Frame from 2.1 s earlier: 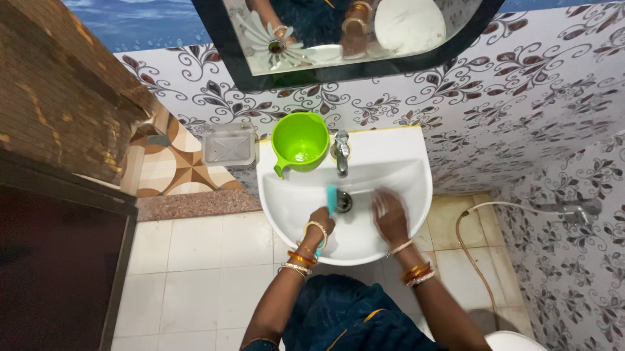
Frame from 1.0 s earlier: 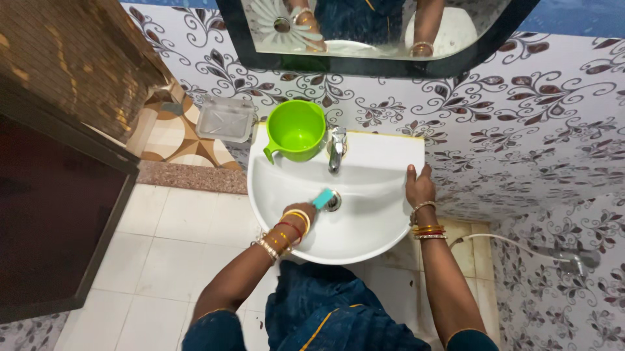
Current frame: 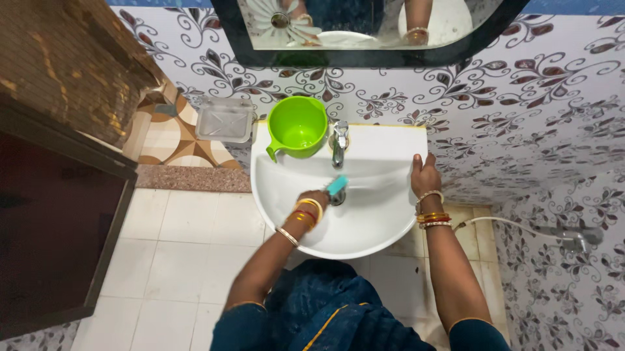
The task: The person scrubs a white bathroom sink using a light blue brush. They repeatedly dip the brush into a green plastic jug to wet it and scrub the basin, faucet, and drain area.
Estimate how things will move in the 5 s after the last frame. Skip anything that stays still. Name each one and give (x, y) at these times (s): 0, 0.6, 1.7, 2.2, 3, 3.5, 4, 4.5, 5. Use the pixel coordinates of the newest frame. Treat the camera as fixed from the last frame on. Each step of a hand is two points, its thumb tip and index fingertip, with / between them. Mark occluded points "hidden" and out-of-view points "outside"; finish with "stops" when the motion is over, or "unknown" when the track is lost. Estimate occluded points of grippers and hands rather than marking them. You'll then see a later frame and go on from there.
light blue scrub brush: (318, 200) (319, 213) (315, 204) (348, 205) (369, 221) (351, 229) (325, 229) (306, 219) (332, 226)
left hand: (320, 201)/(320, 201) (324, 211)/(325, 210) (317, 206)/(323, 201) (349, 207)/(358, 199) (365, 225)/(374, 213) (347, 236)/(353, 228) (327, 236)/(329, 229) (313, 229)/(317, 222) (332, 232)/(337, 229)
right hand: (417, 155)/(428, 155) (422, 157)/(429, 158) (428, 157)/(426, 165) stops

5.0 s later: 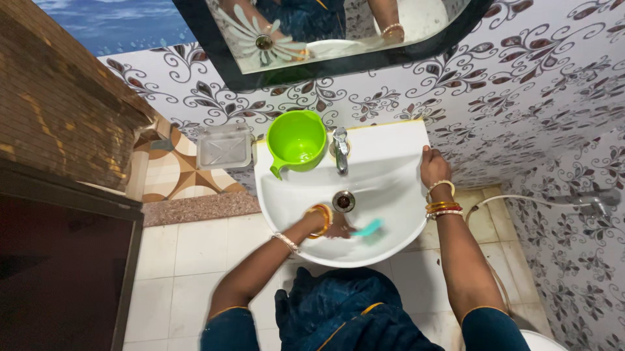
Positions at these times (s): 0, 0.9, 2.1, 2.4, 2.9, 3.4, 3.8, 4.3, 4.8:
light blue scrub brush: (346, 232) (315, 201) (335, 200) (293, 203) (292, 200) (342, 221) (340, 218) (328, 218) (308, 213)
left hand: (347, 238)/(351, 234) (322, 201)/(323, 197) (341, 210)/(343, 206) (297, 214)/(298, 207) (307, 210)/(299, 203) (340, 224)/(341, 220) (339, 222)/(338, 219) (341, 223)/(337, 222) (315, 230)/(321, 217)

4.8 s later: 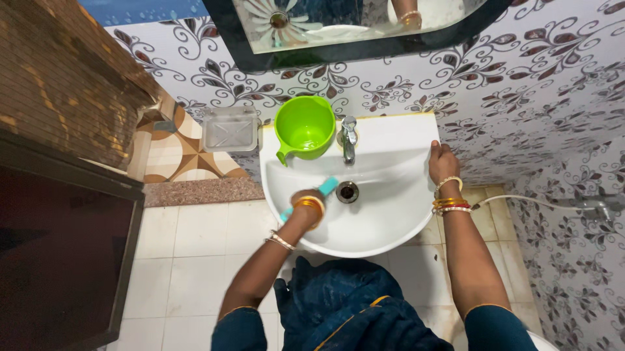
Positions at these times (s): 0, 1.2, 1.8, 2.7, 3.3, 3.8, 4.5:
light blue scrub brush: (310, 200) (317, 215) (339, 218) (319, 192) (304, 190) (322, 209) (329, 211)
left hand: (316, 217)/(322, 204) (330, 222)/(332, 215) (337, 225)/(344, 218) (325, 193)/(331, 185) (313, 206)/(316, 197) (326, 217)/(328, 215) (336, 218)/(333, 215)
right hand: (435, 142)/(438, 152) (436, 143)/(438, 151) (437, 142)/(438, 150) (436, 144)/(438, 153) (439, 143)/(440, 151) (436, 141)/(438, 150) (430, 148)/(444, 133)

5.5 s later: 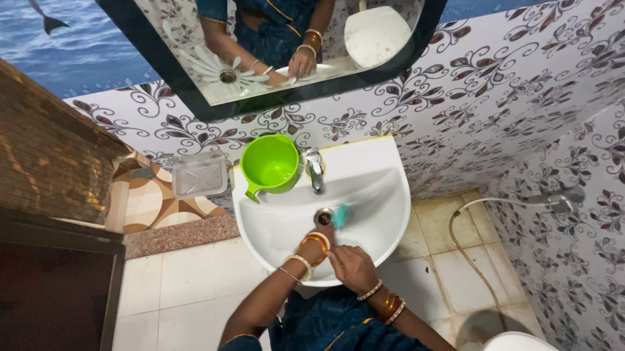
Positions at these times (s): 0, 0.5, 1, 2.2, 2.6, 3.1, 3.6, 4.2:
light blue scrub brush: (330, 234) (319, 230) (302, 226) (334, 237) (340, 232) (345, 226) (297, 231) (297, 243)
left hand: (333, 238)/(333, 228) (317, 234)/(319, 226) (302, 232)/(304, 224) (343, 244)/(339, 243) (338, 229)/(342, 231) (253, 223)/(237, 215) (236, 205)/(242, 205) (232, 207)/(239, 207)
right hand: (332, 255)/(333, 251) (332, 257)/(344, 263) (331, 255)/(344, 262) (327, 275)/(333, 245) (343, 242)/(344, 230) (357, 238)/(358, 230) (312, 247)/(312, 237) (316, 258)/(315, 250)

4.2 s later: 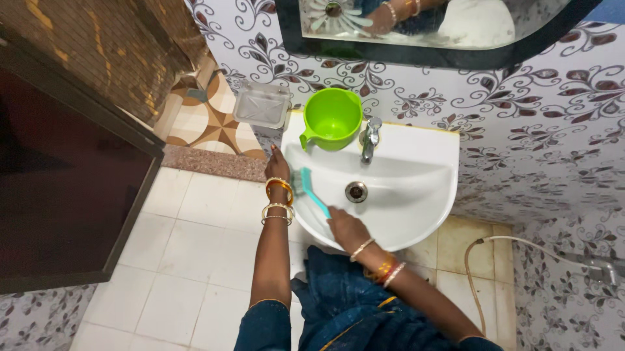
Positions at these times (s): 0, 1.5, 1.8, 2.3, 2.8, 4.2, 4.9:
light blue scrub brush: (321, 205) (427, 201) (349, 206) (345, 197) (384, 195) (412, 199) (433, 181)
left hand: (273, 148)/(278, 152) (277, 145)/(284, 163) stops
right hand: (334, 225)/(335, 217) (436, 207)/(431, 202) (368, 212)/(359, 201) (363, 209)/(354, 198) (394, 206)/(386, 194) (407, 205)/(407, 205) (422, 182)/(416, 177)

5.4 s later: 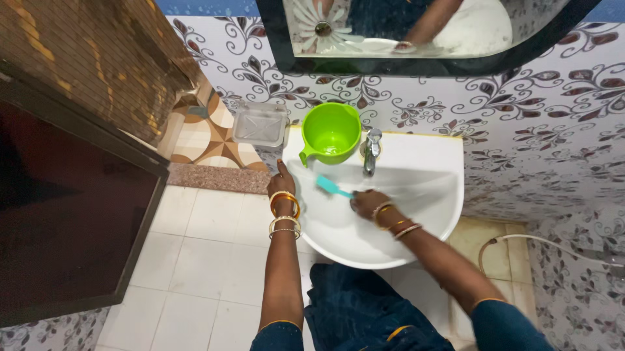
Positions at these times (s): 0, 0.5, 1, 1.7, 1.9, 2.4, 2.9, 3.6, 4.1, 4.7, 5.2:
light blue scrub brush: (350, 196) (354, 228) (363, 231) (386, 223) (404, 218) (399, 219) (354, 245) (432, 225) (431, 208) (380, 191) (389, 191)
right hand: (360, 203)/(356, 196) (366, 234)/(358, 223) (365, 232)/(361, 220) (382, 224)/(382, 224) (400, 224)/(397, 220) (393, 230)/(392, 227) (348, 246)/(343, 236) (418, 240)/(421, 235) (424, 226)/(422, 222) (378, 190)/(383, 192) (382, 192)/(390, 191)

